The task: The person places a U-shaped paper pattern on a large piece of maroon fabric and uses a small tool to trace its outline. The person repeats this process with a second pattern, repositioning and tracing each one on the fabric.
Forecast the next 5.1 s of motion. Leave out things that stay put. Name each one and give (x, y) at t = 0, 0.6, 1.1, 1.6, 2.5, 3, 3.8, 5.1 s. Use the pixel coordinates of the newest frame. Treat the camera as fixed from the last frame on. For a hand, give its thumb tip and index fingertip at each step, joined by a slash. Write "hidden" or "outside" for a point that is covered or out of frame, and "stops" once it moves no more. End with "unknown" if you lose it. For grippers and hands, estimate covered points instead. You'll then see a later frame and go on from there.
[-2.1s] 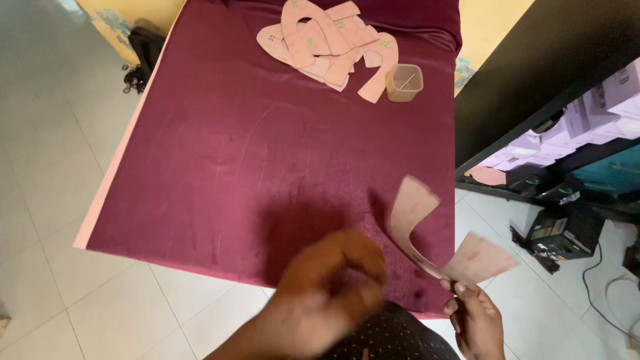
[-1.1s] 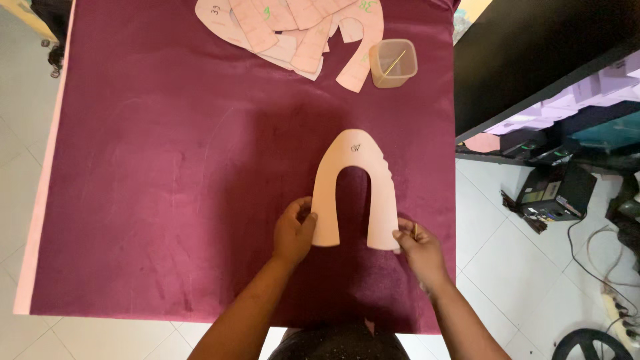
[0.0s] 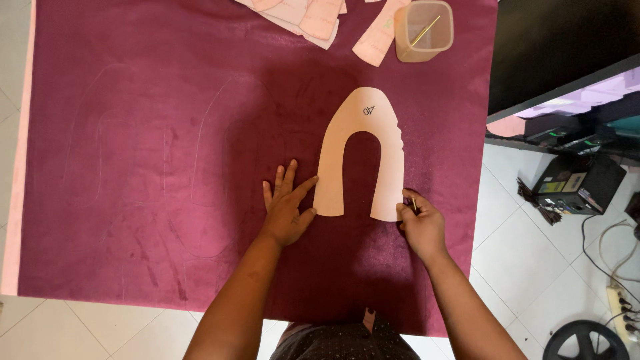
thin gold tracing pen: (414, 204) (414, 205) (413, 206) (413, 206) (411, 208) (409, 208) (416, 202) (411, 190)
left hand: (313, 213)/(317, 179) (311, 211)/(316, 180) (312, 211)/(316, 179) (312, 211)/(317, 179) (307, 206)/(316, 179) (298, 203)/(308, 177) (320, 212)/(317, 179) (321, 217)/(318, 183)
right hand: (399, 205)/(402, 192) (398, 204)/(402, 190) (398, 204)/(403, 191) (399, 205)/(403, 192) (397, 206)/(402, 194) (396, 208)/(403, 195) (398, 203)/(408, 191) (394, 202)/(406, 175)

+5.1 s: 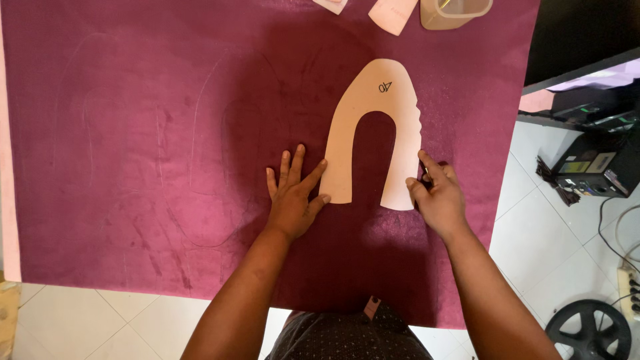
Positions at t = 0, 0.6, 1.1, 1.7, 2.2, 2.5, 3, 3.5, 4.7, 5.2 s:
U-shaped pink paper pattern marked 40: (382, 96) (381, 96) (380, 94) (371, 106) (370, 99) (373, 98) (377, 96) (380, 95) stops
thin gold tracing pen: (426, 171) (425, 171) (424, 175) hidden hidden hidden (432, 179) (434, 182) stops
left hand: (328, 199)/(325, 164) (328, 198)/(324, 162) (325, 196)/(320, 161) (315, 211)/(308, 176) (315, 202)/(307, 168) (317, 199)/(311, 164) (319, 193)/(316, 161) (304, 187)/(314, 161) (324, 204)/(323, 175) (323, 201)/(322, 175)
right hand: (407, 184)/(422, 154) (400, 190)/(421, 153) (400, 191)/(418, 153) (399, 216)/(411, 170) (400, 206)/(410, 164) (402, 203)/(412, 160) (408, 202)/(420, 157) (411, 202)/(420, 159) stops

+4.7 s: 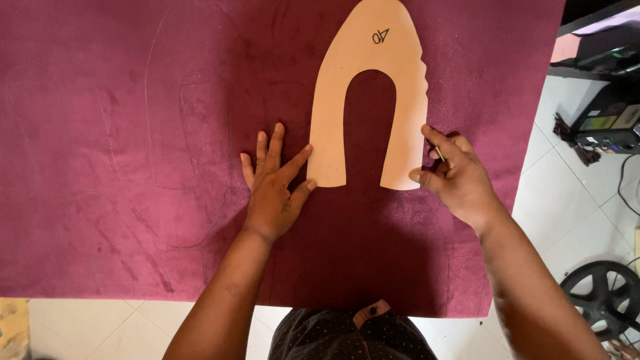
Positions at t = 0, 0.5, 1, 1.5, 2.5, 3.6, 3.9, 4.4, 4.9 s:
U-shaped pink paper pattern marked 40: (377, 50) (376, 51) (374, 49) (368, 59) (368, 55) (369, 52) stops
thin gold tracing pen: (440, 154) (439, 153) (436, 154) (395, 252) hidden hidden hidden hidden hidden
left hand: (314, 183)/(311, 149) (313, 179)/(310, 150) (311, 179)/(305, 147) (304, 188)/(297, 158) (317, 178)/(297, 142) (313, 151)/(318, 125) (287, 159)/(298, 139) (295, 158)/(307, 142) (313, 168)/(307, 140)
right hand: (412, 177)/(423, 128) (413, 176)/(422, 129) (413, 176)/(422, 134) (387, 254)/(392, 224) (398, 123)/(416, 87) (403, 123)/(420, 84) stops

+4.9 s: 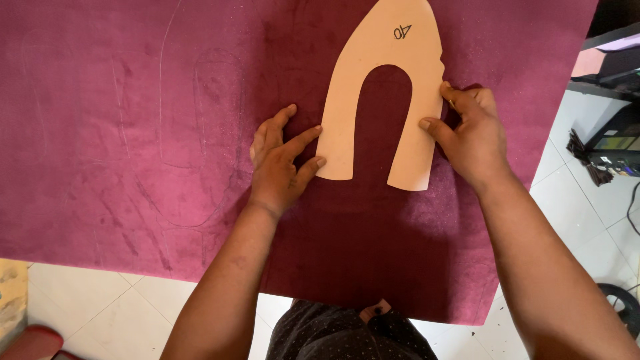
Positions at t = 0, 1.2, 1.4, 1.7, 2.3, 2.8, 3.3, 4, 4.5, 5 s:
U-shaped pink paper pattern marked 40: (397, 47) (395, 49) (394, 49) (394, 47) (383, 44) stops
thin gold tracing pen: hidden hidden hidden hidden (394, 113) (323, 160) (330, 140) (337, 109) (343, 104) (355, 60)
left hand: (323, 162)/(320, 133) (323, 168)/(317, 136) (323, 165)/(326, 137) (395, 170)/(353, 129) (400, 166)/(370, 118) (414, 150)/(390, 113) (422, 162)/(407, 129) (411, 170)/(398, 129) (408, 180)/(391, 120) (401, 173)/(383, 112)
right hand: (423, 125)/(445, 88) (419, 133)/(442, 89) (419, 132)/(442, 88) (421, 129)/(444, 84) (397, 98)/(388, 101) (330, 158)/(327, 159) (335, 143)/(330, 142) (346, 121)/(341, 119) (351, 122)/(347, 117) (363, 68)/(358, 71)

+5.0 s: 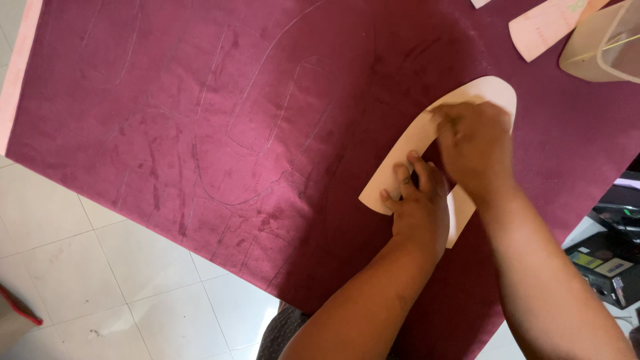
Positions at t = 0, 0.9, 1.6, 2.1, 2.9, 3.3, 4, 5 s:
thin gold tracing pen: (433, 113) (418, 136) (427, 120) (444, 107) (469, 93) (478, 92) (490, 90) (527, 114)
left hand: (425, 223)/(431, 163) (443, 221)/(436, 172) (429, 228)/(433, 165) (429, 217)/(440, 148) (426, 197)/(462, 137) (426, 189)/(454, 144) (454, 154)/(476, 115) (459, 163)/(488, 136)
right hand: (439, 124)/(430, 123) (420, 151)/(419, 153) (436, 129)/(428, 128) (468, 104)/(462, 101) (495, 88)/(491, 85) (488, 136)/(487, 111) (513, 87)/(502, 87) (522, 110)/(518, 105)

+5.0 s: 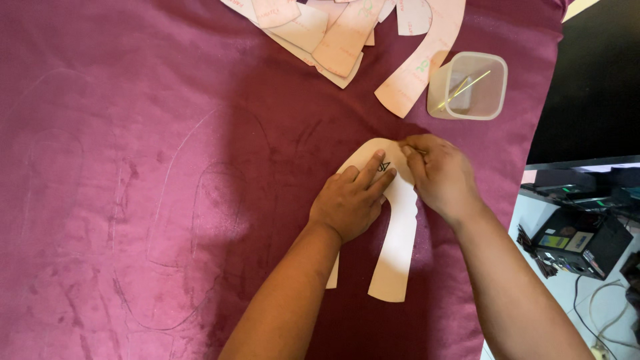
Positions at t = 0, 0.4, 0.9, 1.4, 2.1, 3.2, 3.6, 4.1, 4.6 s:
thin gold tracing pen: (412, 148) (423, 159) (424, 179) (424, 179) (428, 196) (427, 197) (427, 207) (426, 210) (425, 220)
left hand: (379, 200)/(393, 171) (380, 199)/(393, 170) (398, 203)/(392, 171) stops
right hand: (405, 147)/(404, 142) (417, 157)/(415, 155) (427, 179)/(426, 175) (433, 185)/(429, 180) (436, 194)/(432, 193) (435, 207)/(433, 201) (435, 209)/(431, 205) (435, 213)/(431, 210) (435, 228)/(431, 223)

